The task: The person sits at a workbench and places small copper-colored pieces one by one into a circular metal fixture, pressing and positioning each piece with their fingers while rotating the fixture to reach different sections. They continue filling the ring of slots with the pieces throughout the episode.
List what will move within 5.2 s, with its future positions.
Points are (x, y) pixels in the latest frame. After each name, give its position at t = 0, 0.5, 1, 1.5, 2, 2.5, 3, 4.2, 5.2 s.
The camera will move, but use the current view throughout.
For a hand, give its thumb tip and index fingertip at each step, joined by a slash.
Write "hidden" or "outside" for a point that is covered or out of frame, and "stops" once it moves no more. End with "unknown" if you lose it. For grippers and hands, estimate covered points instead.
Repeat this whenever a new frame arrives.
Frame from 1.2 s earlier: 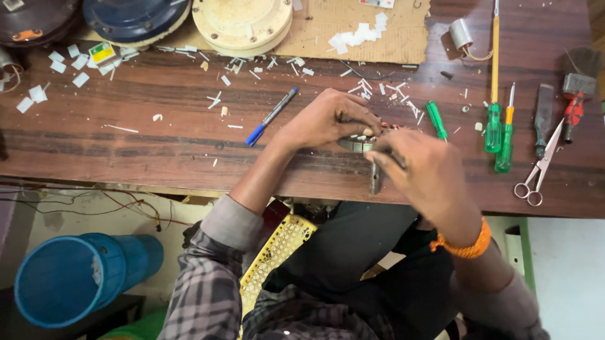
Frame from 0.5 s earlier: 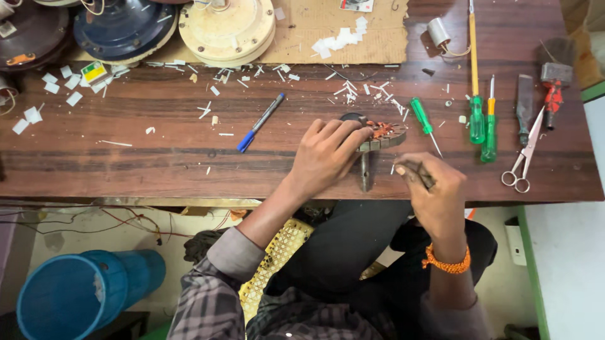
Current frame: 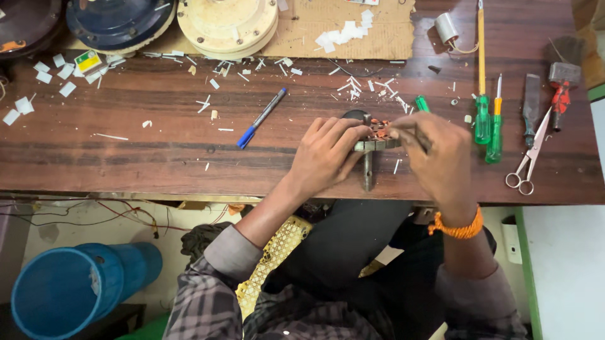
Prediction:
small dark metal hand tool: (421, 139) (399, 103) (397, 121) (382, 178) (428, 165) (411, 111) (404, 115) (379, 181) (418, 145)
left hand: (361, 151)/(367, 128) (371, 151)/(365, 123) (372, 127)/(375, 117) (367, 150)/(374, 116) (364, 151)/(373, 125) (363, 153)/(370, 125) (374, 126)/(379, 114) (351, 150)/(364, 126) (362, 152)/(368, 127)
right hand: (394, 128)/(395, 121) (380, 107)/(388, 99) (371, 125)/(378, 116) (369, 173)/(376, 169) (404, 154)/(409, 147) (384, 106)/(395, 95) (376, 120)/(393, 112) (359, 173)/(360, 170) (397, 133)/(398, 127)

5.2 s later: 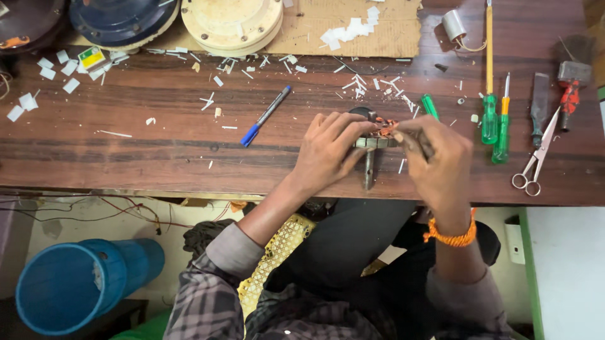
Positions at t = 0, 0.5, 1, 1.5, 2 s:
round metal fan stator with copper coils and shaft: (374, 135) (379, 134) (375, 130) (362, 133) (370, 132)
small dark metal hand tool: (423, 144) (412, 105) (402, 102) (396, 139) (381, 177)
left hand: (365, 151)/(372, 126) (371, 151)/(372, 130) (372, 113)/(357, 111) (354, 125)/(364, 118) (364, 153)/(361, 122)
right hand: (401, 131)/(403, 125) (388, 105)/(395, 97) (380, 101)/(393, 92) (367, 135)/(374, 125) (371, 168)/(372, 166)

